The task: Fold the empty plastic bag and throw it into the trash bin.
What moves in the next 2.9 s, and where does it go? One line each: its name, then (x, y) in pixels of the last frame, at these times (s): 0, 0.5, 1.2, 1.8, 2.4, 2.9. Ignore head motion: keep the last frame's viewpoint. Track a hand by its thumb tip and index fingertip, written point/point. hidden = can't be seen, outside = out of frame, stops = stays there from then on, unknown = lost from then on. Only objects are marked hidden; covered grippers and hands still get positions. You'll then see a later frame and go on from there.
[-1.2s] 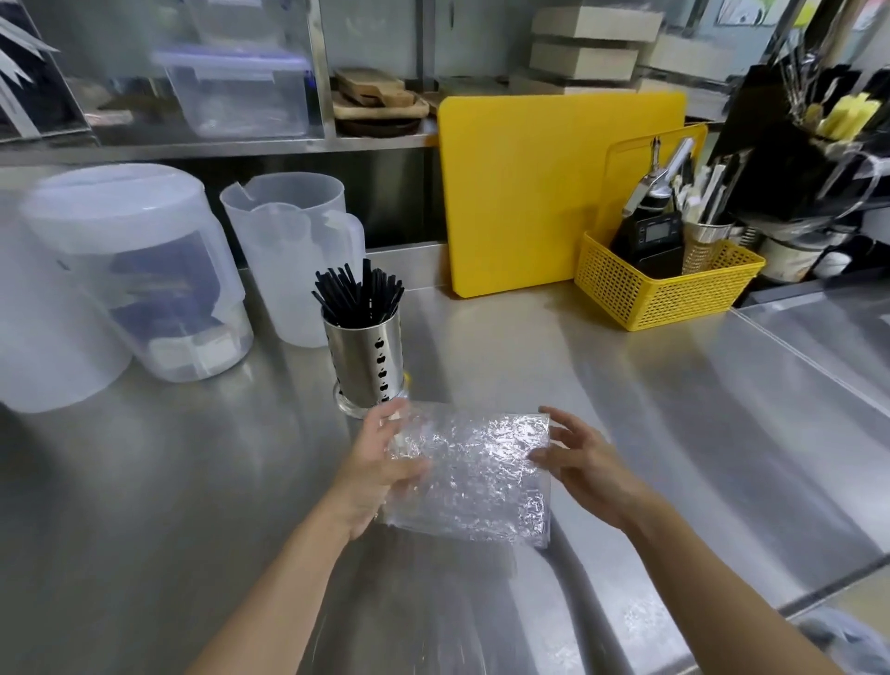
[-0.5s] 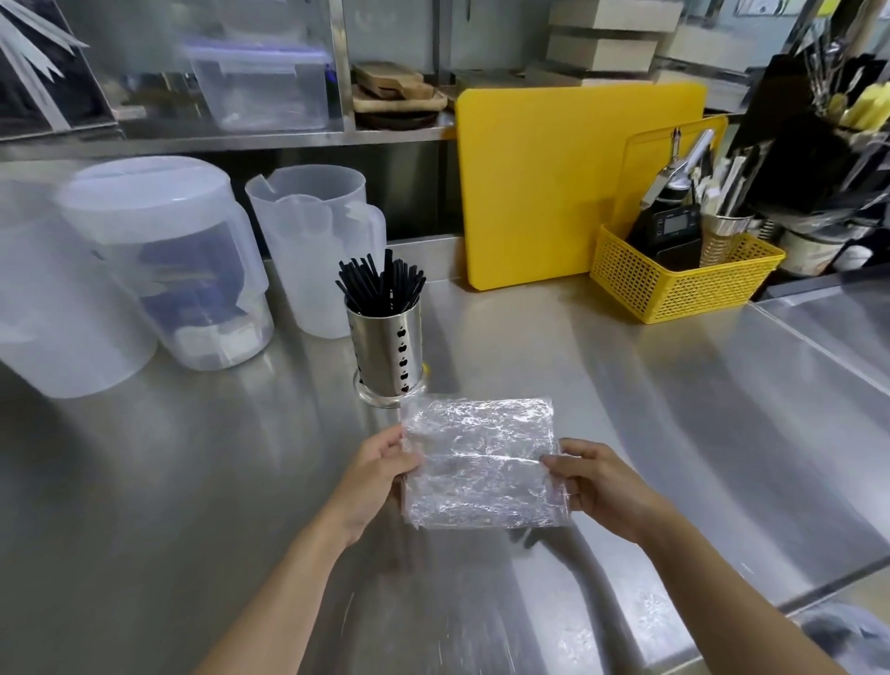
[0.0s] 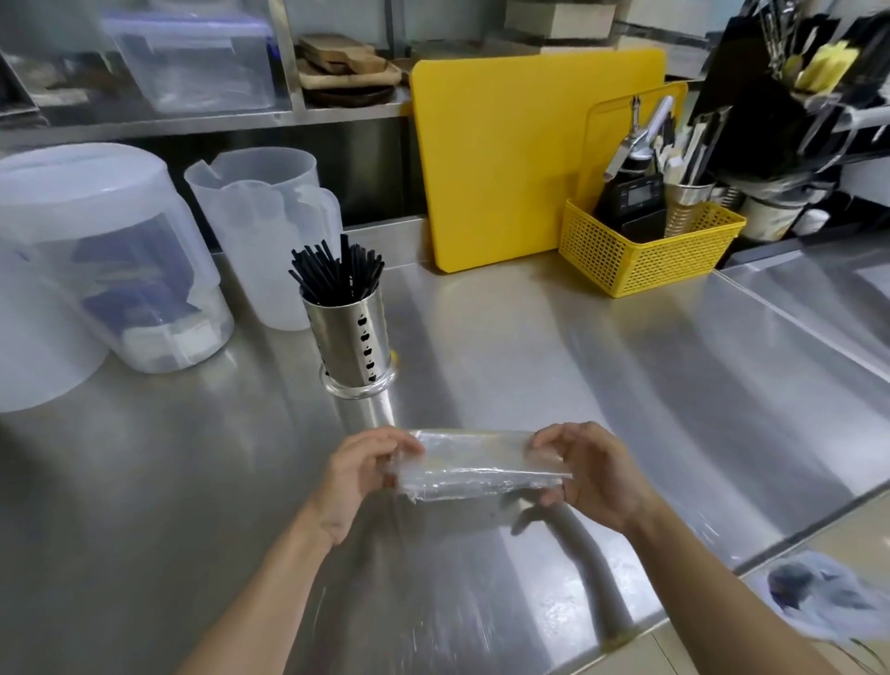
clear empty plastic bag: (480, 463) (576, 435) outside outside outside (816, 590)
left hand: (404, 452)/(425, 453) (530, 454)/(534, 446) outside/(884, 493) outside outside (801, 601)/(806, 601)
right hand: (554, 432)/(532, 449) (634, 446)/(639, 437) outside outside outside (848, 590)/(853, 597)

